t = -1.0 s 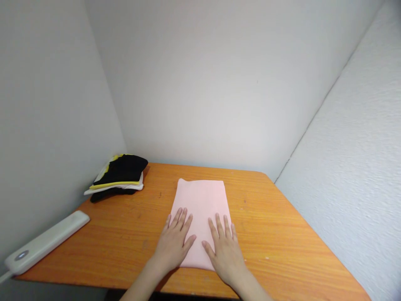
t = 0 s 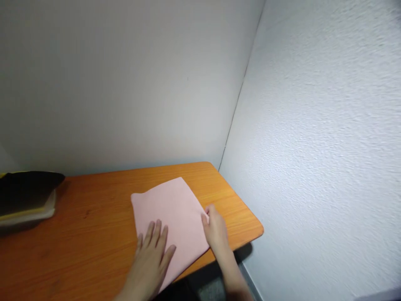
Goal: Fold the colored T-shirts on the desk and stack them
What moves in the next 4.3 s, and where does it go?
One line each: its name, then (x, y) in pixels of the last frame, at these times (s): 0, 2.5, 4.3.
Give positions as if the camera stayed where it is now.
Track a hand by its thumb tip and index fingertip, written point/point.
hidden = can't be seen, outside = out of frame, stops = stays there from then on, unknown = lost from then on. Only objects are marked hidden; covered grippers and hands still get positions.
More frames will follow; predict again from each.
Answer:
pink T-shirt: (170, 226) (227, 210) (227, 210)
black T-shirt with heart print: (26, 189) (108, 253) outside
left hand: (172, 249)/(167, 229) (45, 287)/(73, 273) outside
right hand: (206, 217)/(206, 216) (180, 248)/(179, 239) (183, 201)/(196, 179)

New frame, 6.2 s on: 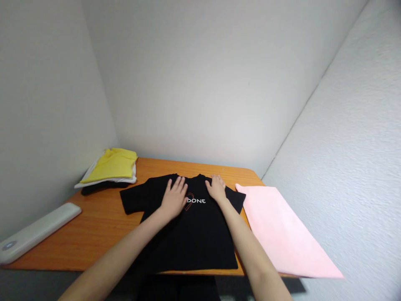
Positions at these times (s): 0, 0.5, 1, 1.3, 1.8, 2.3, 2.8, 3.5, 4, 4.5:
black T-shirt with heart print: (191, 226) (185, 226) (188, 230) (172, 234) (168, 237) (165, 239) (169, 237) (170, 234) stops
left hand: (190, 199)/(190, 188) (238, 285)/(232, 265) (223, 266)/(220, 261) (164, 265)/(161, 265) (130, 282)/(126, 284) (134, 274)/(136, 274) (123, 220)/(125, 221) (145, 195)/(145, 192) (141, 193)/(137, 193) (153, 180)/(150, 179)
right hand: (208, 181)/(213, 176) (220, 185)/(223, 184) (226, 176)/(227, 174) (185, 165)/(186, 160) (159, 181)/(162, 177) (158, 184)/(160, 186) (161, 195)/(161, 190) (162, 186)/(159, 176) (161, 192)/(163, 182) (153, 203)/(160, 190)

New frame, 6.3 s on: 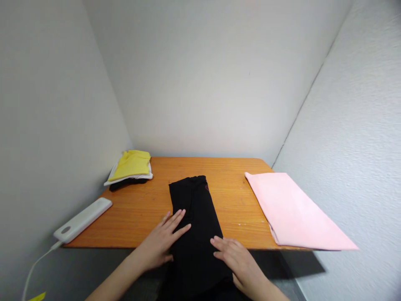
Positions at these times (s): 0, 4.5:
black T-shirt with heart print: (196, 227) (282, 203)
yellow T-shirt: (131, 165) (188, 221)
left hand: (168, 259)/(191, 226) (158, 219)/(163, 225)
right hand: (239, 270)/(213, 257) (241, 219)/(239, 212)

